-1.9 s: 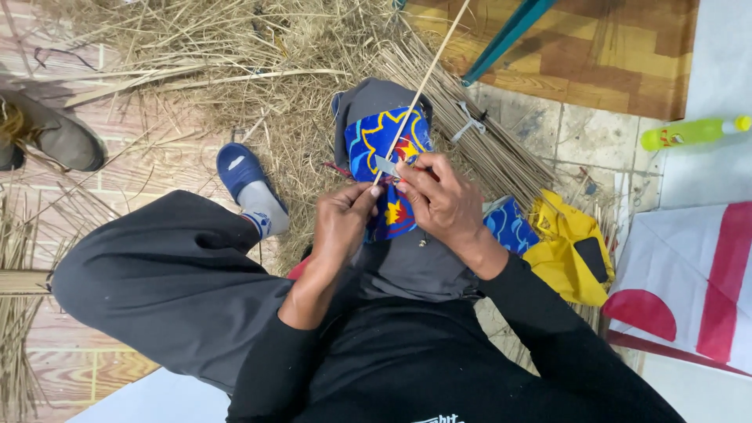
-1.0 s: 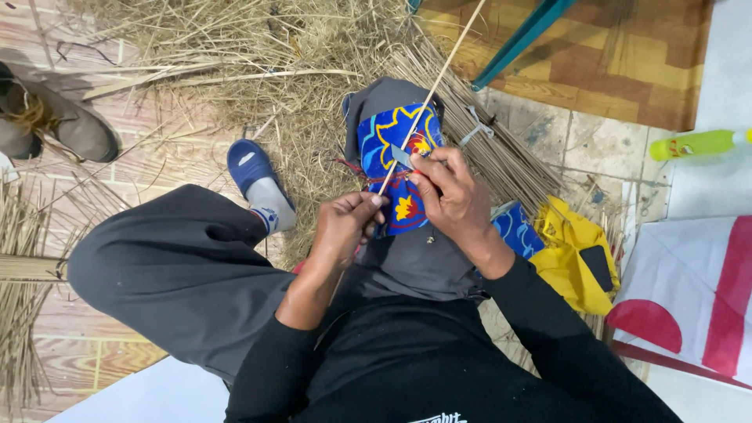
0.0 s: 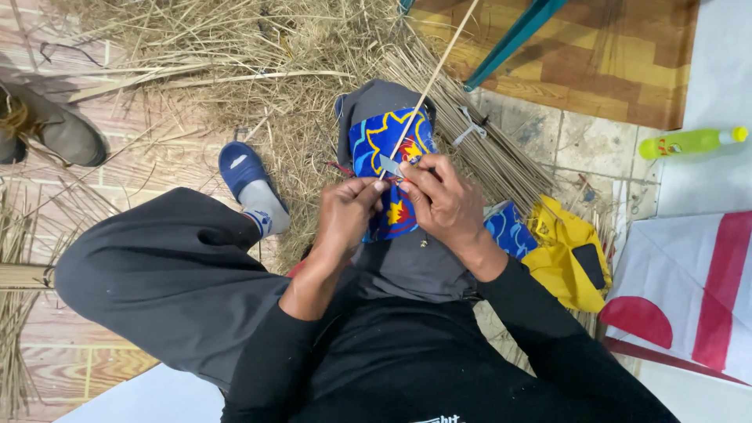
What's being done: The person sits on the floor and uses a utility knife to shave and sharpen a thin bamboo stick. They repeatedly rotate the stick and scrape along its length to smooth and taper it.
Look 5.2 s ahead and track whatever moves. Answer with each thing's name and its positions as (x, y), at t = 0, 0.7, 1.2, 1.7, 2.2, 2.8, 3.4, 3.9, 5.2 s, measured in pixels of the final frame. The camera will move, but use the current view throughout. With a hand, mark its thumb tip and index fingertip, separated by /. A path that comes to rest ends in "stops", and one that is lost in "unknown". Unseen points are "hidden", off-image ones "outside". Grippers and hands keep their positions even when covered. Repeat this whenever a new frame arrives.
thin bamboo stick: (411, 122) (407, 126) (410, 121) (433, 110) (475, 132) (449, 122) stops
red utility knife: (410, 177) (412, 175) (410, 177) (410, 178) (430, 196) (423, 190) (435, 189) (424, 193) (425, 191)
left hand: (380, 184)/(387, 185) (362, 219)/(368, 217) (375, 193)/(379, 193) (376, 181)/(379, 183) (399, 194)/(402, 197) (395, 186)/(399, 187) (397, 194)/(403, 192) (396, 192)/(400, 188) (395, 189)/(399, 187)
right hand: (405, 185)/(401, 169) (404, 184)/(401, 170) (403, 183)/(400, 169) (403, 185)/(402, 172) (425, 203)/(425, 188) (417, 197)/(416, 181) (430, 195)/(429, 181) (420, 200)/(418, 185) (421, 198)/(418, 181)

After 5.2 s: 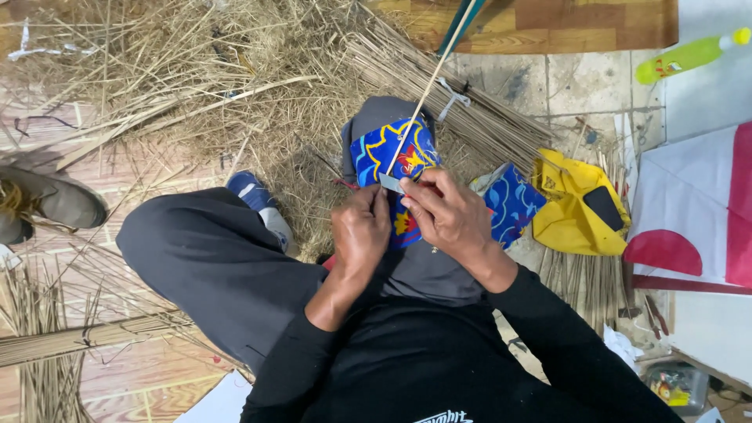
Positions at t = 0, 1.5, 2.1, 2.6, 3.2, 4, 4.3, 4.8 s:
thin bamboo stick: (415, 116) (413, 124) (411, 131) (424, 114) (422, 118) (424, 115) (428, 109) (429, 106)
left hand: (381, 194)/(385, 190) (364, 222)/(368, 217) (353, 257)/(354, 253) (386, 198)/(381, 198) (370, 217)/(370, 215) (391, 205)/(378, 196) (385, 198)/(382, 197) (389, 190)/(378, 186)

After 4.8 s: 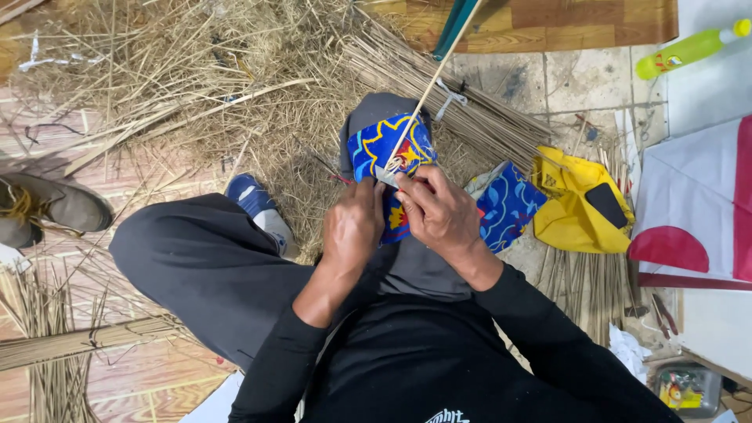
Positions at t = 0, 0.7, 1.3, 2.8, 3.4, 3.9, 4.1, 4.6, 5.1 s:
thin bamboo stick: (422, 103) (420, 111) (423, 113) (415, 133) (418, 130) (407, 153) (401, 160) (394, 182) (385, 198)
left hand: (384, 187)/(373, 185) (391, 204)/(372, 197) (384, 200)/(377, 196) (383, 194)/(388, 199) (389, 189)/(395, 194) (379, 219)/(385, 223) (374, 231)/(379, 234) (367, 249)/(373, 254) (359, 267)/(366, 274)

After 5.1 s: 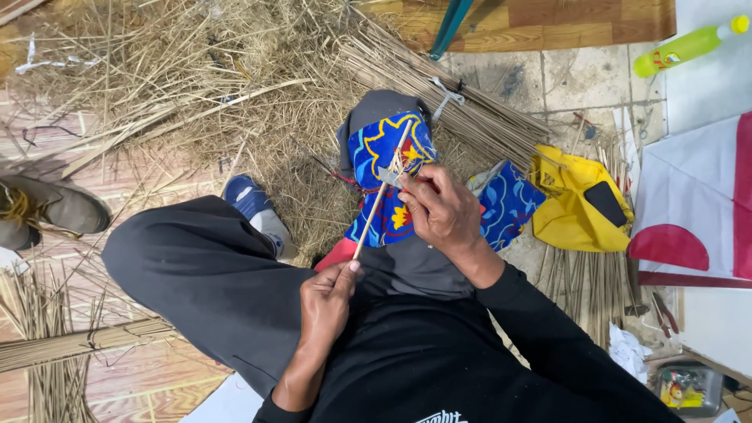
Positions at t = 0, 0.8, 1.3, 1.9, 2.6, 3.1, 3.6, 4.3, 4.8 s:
thin bamboo stick: (381, 195) (380, 199) (338, 261) (391, 181) (397, 186) (414, 173) (426, 165) (413, 154) (394, 160)
red utility knife: (409, 187) (410, 186) (423, 175) (422, 209) (410, 214) (426, 199) (456, 158) (424, 192) (416, 182)
left hand: (354, 264)/(362, 271) (356, 268)/(361, 265) (321, 330)/(333, 338) (365, 251)/(371, 254) (366, 261)/(365, 261) (371, 262)/(369, 255) (368, 271)/(366, 264) (367, 254)/(380, 260) (376, 205)/(386, 209)
right hand: (404, 195)/(400, 178) (405, 191)/(402, 177) (414, 182)/(415, 167) (394, 205)/(391, 198) (382, 221)/(378, 214) (406, 193)/(396, 191) (446, 141)/(436, 140) (400, 185)/(396, 175) (411, 181)/(407, 154)

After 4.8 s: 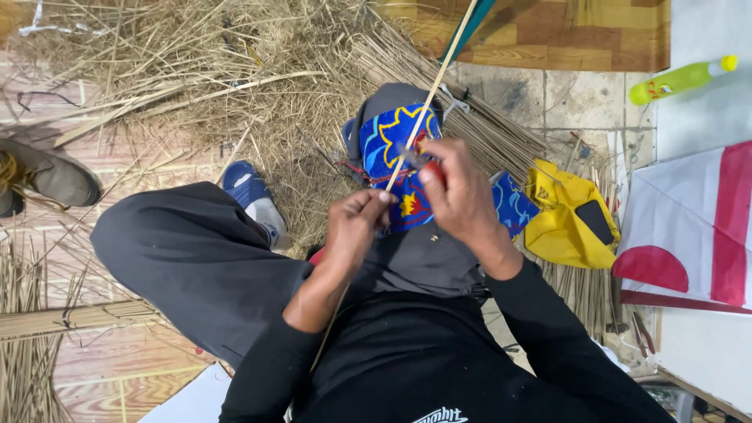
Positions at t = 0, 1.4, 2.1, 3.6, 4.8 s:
thin bamboo stick: (407, 150) (335, 162) (327, 156) (415, 114) (420, 126)
red utility knife: (429, 172) (436, 197) (379, 238) (419, 180) (415, 184)
left hand: (385, 194)/(395, 199) (334, 108)/(344, 109) (308, 84)/(320, 77) (388, 177)/(396, 178) (377, 198)/(384, 198)
right hand: (425, 170)/(422, 144) (407, 200)/(403, 192) (350, 243)/(352, 242) (414, 185)/(410, 170) (408, 190)/(405, 174)

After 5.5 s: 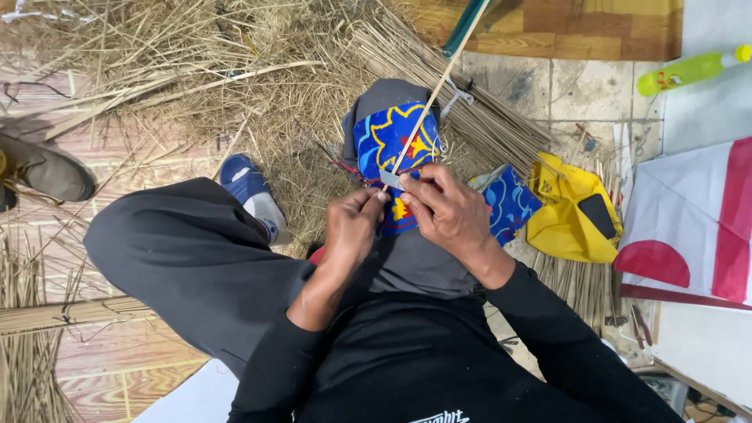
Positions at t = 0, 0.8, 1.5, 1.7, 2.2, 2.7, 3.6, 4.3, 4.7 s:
thin bamboo stick: (419, 122) (446, 161) (416, 193) (421, 186) (414, 191) (409, 172) (399, 167) (399, 153) (403, 148)
red utility knife: (410, 188) (519, 121) (460, 174) (460, 176) (476, 156) (454, 159) (431, 165) (416, 172) (416, 174)
left hand: (381, 198)/(390, 199) (324, 287)/(329, 290) (398, 221)/(401, 204) (407, 206)/(411, 201) (388, 218)/(393, 212) (391, 196)/(395, 199) (386, 189)/(392, 191) (388, 180)/(392, 182) (389, 172)/(395, 175)
right hand: (407, 195)/(402, 183) (520, 90)/(505, 86) (446, 156)/(431, 152) (444, 156)/(430, 154) (464, 138)/(450, 137) (434, 150)/(455, 111) (408, 171)/(434, 121) (415, 180)/(407, 161) (413, 182)/(406, 162)

